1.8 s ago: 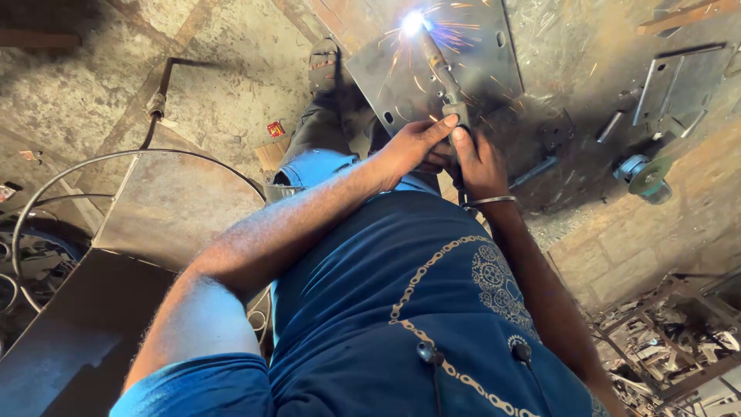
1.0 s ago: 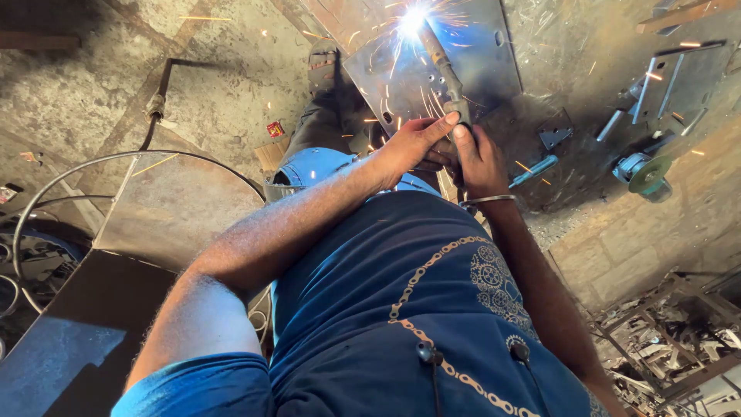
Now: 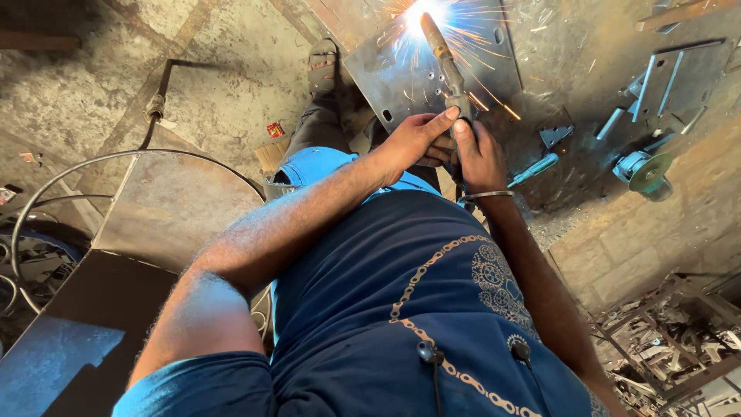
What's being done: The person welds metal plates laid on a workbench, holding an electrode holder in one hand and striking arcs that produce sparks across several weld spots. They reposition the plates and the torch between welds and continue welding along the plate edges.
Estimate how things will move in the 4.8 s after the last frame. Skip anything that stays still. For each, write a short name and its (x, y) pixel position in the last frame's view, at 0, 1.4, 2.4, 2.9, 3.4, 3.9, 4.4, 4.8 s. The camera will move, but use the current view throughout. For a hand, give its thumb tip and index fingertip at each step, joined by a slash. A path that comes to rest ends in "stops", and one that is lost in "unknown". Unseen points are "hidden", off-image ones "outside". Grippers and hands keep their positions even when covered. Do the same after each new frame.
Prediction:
welding torch: (456, 93) (455, 94) (455, 93) (454, 93) (454, 93) (455, 94) (472, 98) (671, 132)
left hand: (453, 109)/(459, 129) (448, 111)/(452, 129) (448, 111)/(453, 128) (447, 111)/(452, 128) (449, 110)/(456, 129) (447, 111)/(453, 129) (447, 109)/(450, 122) (427, 110)/(426, 128)
right hand: (460, 122)/(459, 133) (458, 123)/(453, 136) (457, 123)/(452, 134) (457, 122)/(450, 132) (456, 124)/(456, 130) (456, 124)/(456, 136) (472, 123)/(464, 124) (630, 138)/(615, 146)

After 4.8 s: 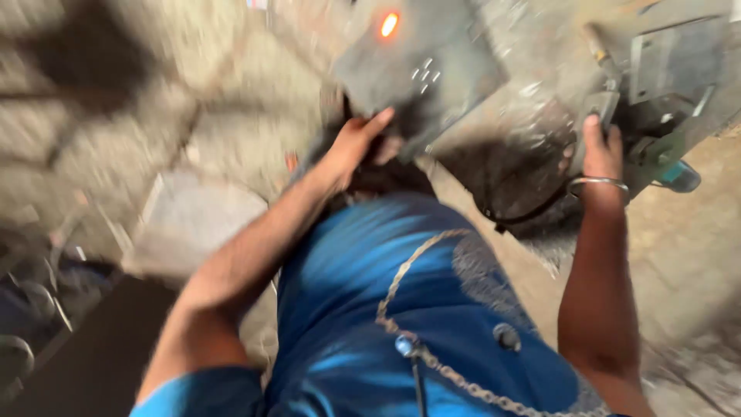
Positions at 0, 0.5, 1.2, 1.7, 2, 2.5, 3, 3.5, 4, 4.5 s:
welding torch: (604, 98) (603, 142) (581, 168) stops
square steel plate with holes: (421, 74) (421, 74) (421, 74) (392, 69) (381, 63) (407, 11) outside outside outside outside
left hand: (388, 113)/(393, 131) (329, 165)/(340, 167) (313, 109)/(317, 112) (321, 98)/(335, 106) (331, 89)/(335, 95) outside/(354, 11) outside outside outside (314, 121)/(304, 104)
right hand: (594, 117)/(584, 127) (528, 156)/(552, 159) (520, 184)/(551, 185) (575, 143)/(593, 142) (615, 57)/(634, 60) (493, 192)/(506, 189) (477, 229)/(486, 231) (433, 236)/(444, 237) (469, 220)/(476, 214) (516, 126)/(528, 120)

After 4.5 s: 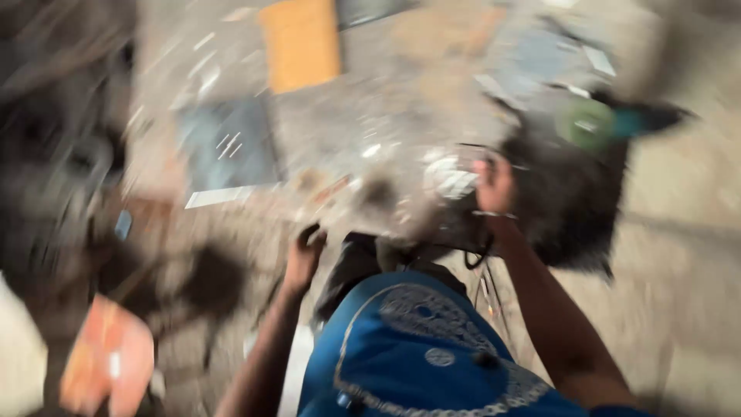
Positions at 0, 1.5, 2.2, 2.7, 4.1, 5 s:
welding torch: (526, 171) (526, 171) (526, 171) (526, 171) (430, 164) (369, 203)
square steel plate with holes: (229, 145) (247, 161) (354, 191) (359, 190) (344, 193) (360, 203)
left hand: (324, 234)/(319, 226) (254, 177)/(267, 171) (316, 236)/(326, 225) (363, 246)/(370, 240) (332, 229)/(343, 228) (347, 231)/(361, 223)
right hand: (479, 163)/(490, 153) (471, 239)/(481, 225) (419, 186)/(422, 187) (397, 148)/(415, 153) (447, 187)/(439, 183) (385, 218)/(401, 225)

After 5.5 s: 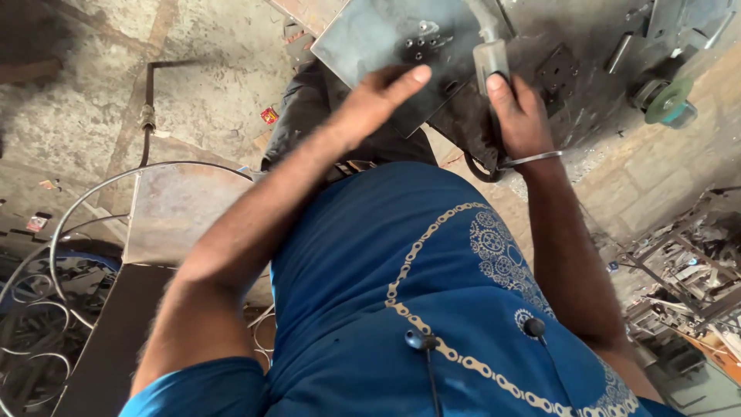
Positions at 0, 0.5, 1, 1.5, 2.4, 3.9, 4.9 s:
welding torch: (490, 49) (440, 73) (432, 73) (433, 72) (433, 70) (464, 64) (459, 47)
left hand: (420, 74)/(410, 69) (438, 92)/(421, 77) (435, 93)/(429, 84) (433, 92)/(429, 85) (432, 91)/(426, 89) (413, 105)/(389, 98) outside
right hand: (494, 79)/(490, 83) (450, 98)/(451, 100) (446, 97)/(448, 97) (445, 97)/(448, 100) (444, 96)/(446, 99) (473, 91)/(480, 82) (665, 33)/(663, 34)

